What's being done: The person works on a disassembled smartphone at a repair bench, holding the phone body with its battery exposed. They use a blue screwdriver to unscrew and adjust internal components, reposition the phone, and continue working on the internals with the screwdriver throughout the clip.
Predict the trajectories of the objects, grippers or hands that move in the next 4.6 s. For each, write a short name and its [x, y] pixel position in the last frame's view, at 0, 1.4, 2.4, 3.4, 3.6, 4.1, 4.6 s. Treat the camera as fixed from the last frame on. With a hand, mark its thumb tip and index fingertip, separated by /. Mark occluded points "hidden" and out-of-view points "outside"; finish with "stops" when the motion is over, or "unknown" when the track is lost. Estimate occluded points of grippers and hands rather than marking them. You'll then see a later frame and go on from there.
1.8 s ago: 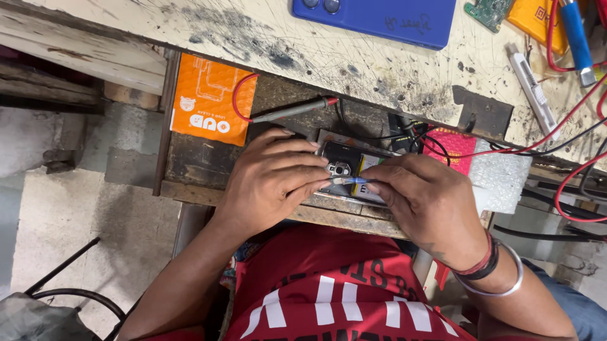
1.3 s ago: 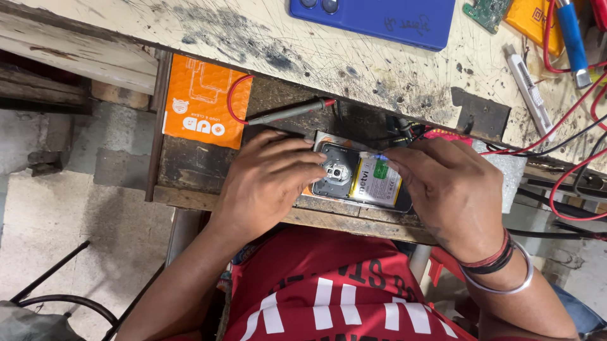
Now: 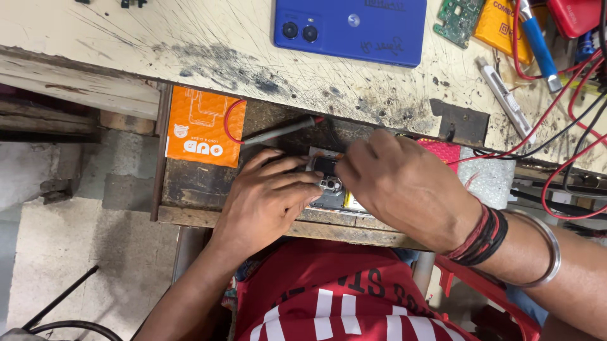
blue precision screwdriver: [336, 160] [346, 164] [334, 176] hidden hidden hidden hidden
opened smartphone with exposed battery: [349, 188] [347, 190] [309, 195] stops
left hand: [314, 197]/[316, 192] [315, 197]/[316, 191] [297, 183]/[297, 174] [279, 171]/[286, 156] [277, 171]/[285, 154] [269, 173]/[285, 147] [256, 154]/[259, 140]
right hand: [368, 180]/[371, 169] [381, 180]/[369, 169] [352, 183]/[350, 170] [356, 182]/[356, 173] [346, 189]/[344, 177] [349, 184]/[355, 177] [348, 182]/[348, 175]

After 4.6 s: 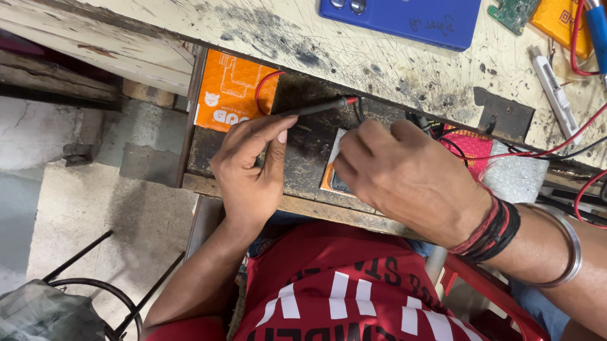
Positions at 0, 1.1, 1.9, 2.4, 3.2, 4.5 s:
opened smartphone with exposed battery: [340, 178] [369, 176] [371, 176] [371, 176] [371, 176] [364, 177]
left hand: [286, 129]/[291, 115] [338, 173]/[331, 151] [322, 156]/[323, 144] [313, 157]/[318, 142] [299, 150]/[310, 129] [330, 162]/[335, 141]
right hand: [377, 167]/[378, 159] [392, 165]/[384, 150] [388, 170]/[382, 155] [387, 191]/[369, 166] [372, 183]/[371, 166] [394, 187]/[362, 164]

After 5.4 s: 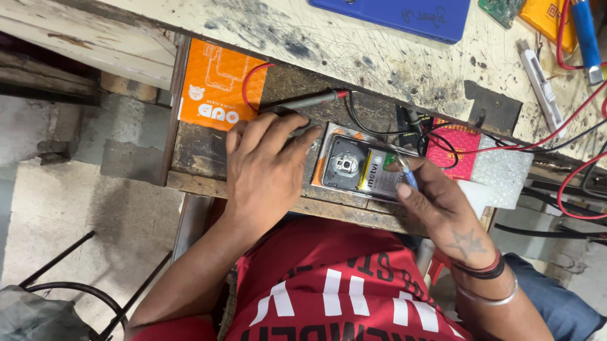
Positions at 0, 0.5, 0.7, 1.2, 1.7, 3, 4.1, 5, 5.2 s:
blue precision screwdriver: [409, 176] [397, 193] [396, 196] [396, 169] [390, 156] hidden hidden [396, 168] [409, 177]
left hand: [304, 154]/[316, 130] [335, 193]/[342, 146] [334, 192]/[342, 146] [336, 192]/[344, 144] [336, 193]/[345, 143] [337, 192]/[344, 143] [333, 196]/[344, 142] [293, 148]/[305, 130] [290, 149]/[305, 124]
right hand: [401, 186]/[392, 171] [392, 211]/[367, 174] [390, 211]/[367, 172] [414, 184]/[402, 159] [419, 174]/[401, 151] [410, 172]/[405, 159] [415, 172]/[393, 149] [408, 174]/[405, 162] [414, 183]/[412, 175]

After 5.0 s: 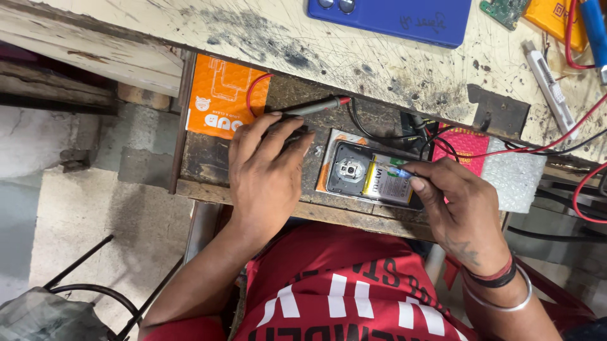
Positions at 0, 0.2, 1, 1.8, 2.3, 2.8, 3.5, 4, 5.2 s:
blue precision screwdriver: [401, 172] [415, 181] [396, 204] [406, 194] [404, 192] [414, 214] [354, 198] [353, 202] hidden
left hand: [298, 154]/[309, 136] [295, 156]/[309, 130] [340, 196]/[346, 149] [342, 196]/[344, 156] [340, 188]/[339, 159] [339, 187]/[336, 160] [336, 186]/[338, 151] [334, 197]/[342, 146] [328, 196]/[345, 140]
right hand: [414, 179]/[410, 166] [421, 188]/[418, 179] [393, 219]/[371, 179] [404, 209]/[373, 176] [402, 211]/[372, 176] [382, 212]/[392, 177] [356, 208]/[337, 170] [371, 199]/[335, 172] [384, 183]/[332, 178]

